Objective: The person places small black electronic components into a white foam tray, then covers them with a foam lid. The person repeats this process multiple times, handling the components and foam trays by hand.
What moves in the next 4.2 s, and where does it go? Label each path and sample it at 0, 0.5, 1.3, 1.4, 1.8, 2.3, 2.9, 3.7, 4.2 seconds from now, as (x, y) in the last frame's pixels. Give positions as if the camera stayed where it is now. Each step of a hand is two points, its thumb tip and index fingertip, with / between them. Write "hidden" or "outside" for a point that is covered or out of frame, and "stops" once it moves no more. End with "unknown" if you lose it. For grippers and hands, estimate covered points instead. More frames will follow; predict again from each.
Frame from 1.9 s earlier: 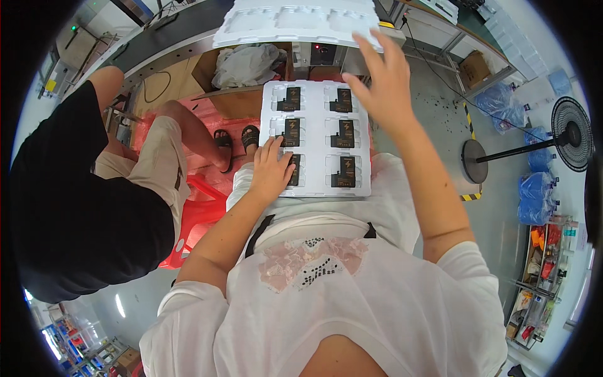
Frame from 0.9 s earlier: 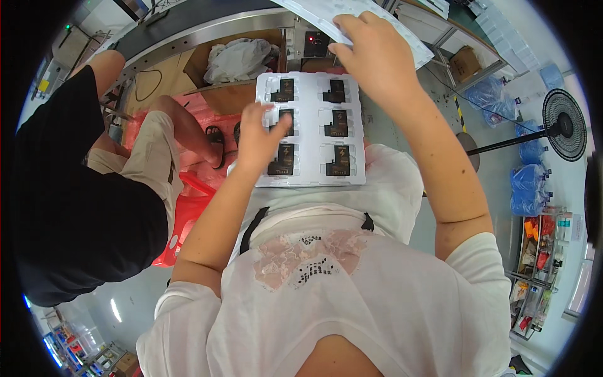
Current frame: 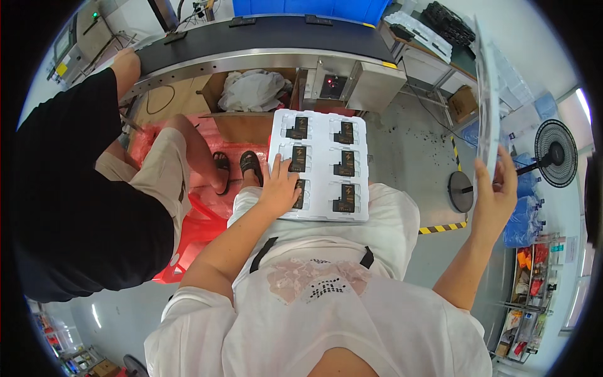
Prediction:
white foam tray: (487, 99) (334, 171) (315, 169) stops
black L-shaped battery: (318, 20) (318, 20) (388, 31) (382, 60) (348, 137) stops
black L-shaped battery: (243, 21) (243, 21) (311, 28) (318, 29) (340, 35) (294, 130) stops
black L-shaped battery: (175, 38) (175, 38) (175, 38) (175, 38) (175, 38) (288, 19) (360, 27) (352, 134) (348, 162)
black L-shaped battery: hidden hidden (242, 9) (242, 9) (242, 9) (242, 9) (242, 9) (280, 50) (305, 81)
left hand: (299, 191)/(295, 179) (304, 159)/(288, 151) (323, 28)/(333, 22) (338, 31)/(342, 25) (353, 18)/(357, 16) (295, 128)/(295, 123) (304, 142)/(302, 127) (348, 34)/(354, 31) (306, 60)/(303, 61)
right hand: (478, 162)/(495, 147) (279, 208)/(288, 189) (402, 32)/(400, 26) (394, 71)/(391, 58) (349, 138)/(348, 130) (349, 135)/(346, 122) (360, 23)/(378, 34) (354, 151)/(349, 139) (336, 190)/(337, 174)

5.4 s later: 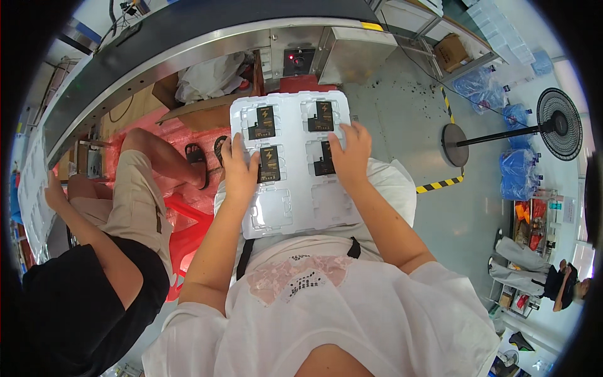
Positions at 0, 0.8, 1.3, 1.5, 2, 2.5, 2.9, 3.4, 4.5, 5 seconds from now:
white foam tray: (36, 193) (36, 193) (36, 193) (36, 193) (36, 193) (36, 193) (36, 193) (215, 55) (297, 163) (296, 164)
black L-shaped battery: hidden outside (326, 21) (343, 50) (330, 199) (330, 199) (333, 200) (333, 200) hidden hidden
black L-shaped battery: (127, 35) (127, 35) (176, 102) (202, 135) (266, 205) (272, 212) (272, 212) (272, 212) hidden hidden
left hand: (257, 155)/(238, 133) outside outside (236, 4)/outside (267, 199)/(267, 183) (255, 217)/(231, 196) (254, 184)/(218, 167) (161, 104)/(182, 86) (246, 132)/(236, 135) (249, 141)/(235, 149)
right hand: (328, 139)/(344, 123) outside outside (366, 63)/(360, 48) (340, 194)/(325, 180) (339, 214)/(333, 196) (345, 181)/(344, 167) (363, 189)/(362, 180) (346, 143)/(354, 144) (349, 144)/(359, 155)

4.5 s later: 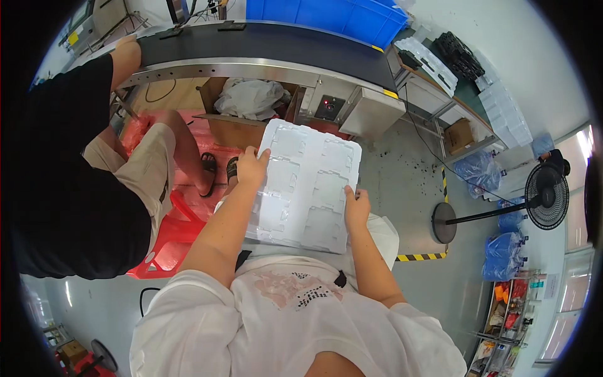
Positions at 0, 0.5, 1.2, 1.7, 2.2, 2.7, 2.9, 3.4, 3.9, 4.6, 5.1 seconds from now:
black L-shaped battery: (232, 26) (232, 26) (232, 26) (352, 43) (368, 56) (335, 161) stops
black L-shaped battery: (171, 34) (171, 34) (171, 34) (230, 86) (265, 120) (286, 141) (285, 144) stops
black L-shaped battery: hidden (292, 27) (292, 27) (292, 27) (292, 27) (292, 27) (292, 27) (292, 27) (292, 27) (376, 57) (332, 192)
black L-shaped battery: hidden hidden hidden (225, 24) (225, 24) (225, 24) (225, 24) (225, 24) (225, 24) (287, 51) (330, 78)
left hand: (268, 152)/(258, 153) (268, 160)/(254, 164) (265, 167)/(251, 167) (309, 24)/(311, 17) (302, 37)/(304, 28) (287, 136)/(288, 134) (286, 138)/(288, 134) (280, 166)/(270, 155) (275, 157)/(270, 156) (337, 49)/(345, 47) (338, 56)/(336, 53)
right hand: (346, 187)/(353, 192) (349, 188)/(355, 201) (348, 193)/(356, 203) (362, 44)/(370, 34) (372, 62)/(378, 60) (339, 156)/(338, 143) (333, 165)/(334, 150) (350, 151)/(349, 143) (376, 47)/(388, 42) (389, 66)/(390, 60) (335, 189)/(335, 180)

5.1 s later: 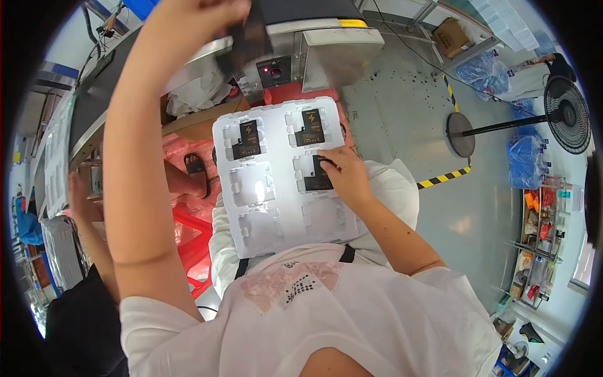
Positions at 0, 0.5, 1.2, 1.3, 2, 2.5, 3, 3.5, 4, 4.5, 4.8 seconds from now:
white foam tray: (58, 151) (58, 151) (58, 151) (58, 151) (58, 151) (58, 151) (58, 151) (281, 20) (301, 28) (278, 149) (281, 178)
black L-shaped battery: (247, 42) (252, 184) (252, 185) (252, 185) (252, 185) (252, 185) (252, 185) (252, 185) (252, 185) hidden hidden
black L-shaped battery: (52, 128) (52, 128) (52, 128) outside (355, 159) (325, 214) (326, 226) (326, 231) (326, 231) (326, 231) hidden
black L-shaped battery: outside outside outside outside (221, 142) (264, 218) (266, 220) (267, 218) (267, 218) hidden hidden
left hand: (239, 9)/(237, 5) (254, 174)/(256, 165) (220, 7)/outside outside outside (263, 207)/(262, 202) (264, 218)/(254, 196) (251, 203)/(234, 190) (251, 194)/(241, 194) (201, 188)/(204, 171) (225, 192)/(226, 182)
right hand: (323, 164)/(320, 152) (323, 157)/(318, 150) outside outside (372, 153)/(367, 133) (331, 220)/(324, 207) (338, 220)/(337, 210) (390, 25)/(380, 38) (409, 50)/(397, 49) (309, 298)/(287, 276) (381, 173)/(367, 159)

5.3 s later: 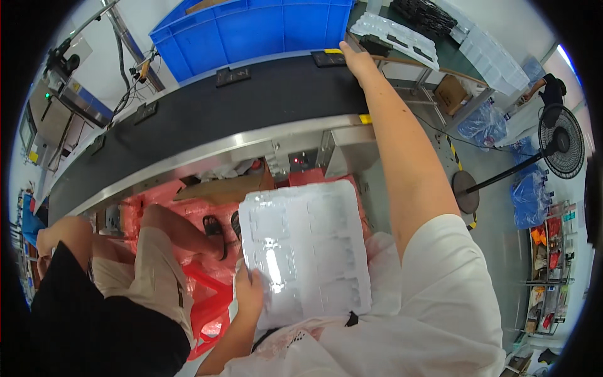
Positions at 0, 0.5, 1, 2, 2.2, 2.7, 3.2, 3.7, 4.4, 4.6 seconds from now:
black L-shaped battery: (330, 58) (360, 94) (326, 209) stops
black L-shaped battery: (233, 75) (255, 79) (290, 88) (272, 218) (272, 215) (266, 216) stops
black L-shaped battery: (145, 112) (145, 112) (145, 112) (145, 112) (325, 56) (357, 103) (333, 252) stops
black L-shaped battery: (97, 144) (97, 144) (97, 144) (97, 144) (97, 144) (97, 144) (177, 207) (267, 257) (276, 259) (276, 259)
black L-shaped battery: hidden hidden hidden (140, 128) (140, 128) (140, 128) (140, 128) (140, 128) (140, 128) (322, 55)
black L-shaped battery: hidden hidden hidden (99, 152) (99, 152) (99, 152) (99, 152) (99, 152) (99, 152) (226, 73)
left hand: (256, 273)/(247, 258) (289, 65)/(290, 56) (303, 67)/(305, 61) (271, 219)/(243, 198) (272, 225)/(244, 201) (275, 71)/(271, 59) (308, 63)/(308, 59) (268, 242)/(269, 233) (267, 172)/(273, 157) (253, 62)/(260, 42)
right hand: (340, 43)/(355, 56) (374, 90)/(364, 83) (331, 201)/(323, 190) (340, 43)/(351, 36) (322, 55)/(348, 54) (361, 95)/(358, 79) (339, 248)/(328, 233) (339, 258)/(335, 240) (350, 39)/(375, 43) (342, 47)/(356, 53)

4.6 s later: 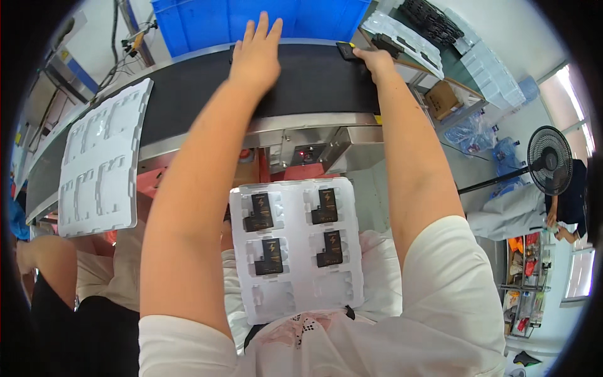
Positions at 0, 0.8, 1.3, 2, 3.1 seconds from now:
white foam tray: (102, 160) (102, 160) (102, 160) (275, 117) (264, 178)
black L-shaped battery: (349, 51) (336, 287) (334, 291) (341, 308) (341, 308)
black L-shaped battery: (233, 54) (267, 273) (273, 285) (273, 284) hidden
left hand: (265, 46)/(277, 25) (276, 270)/(276, 262) (271, 282)/(270, 273) (263, 229)/(255, 207) (212, 275)/(214, 252)
right hand: (353, 44)/(365, 52) (339, 281)/(332, 270) (342, 296)/(336, 289) (366, 175)/(360, 148) (268, 339)/(264, 314)

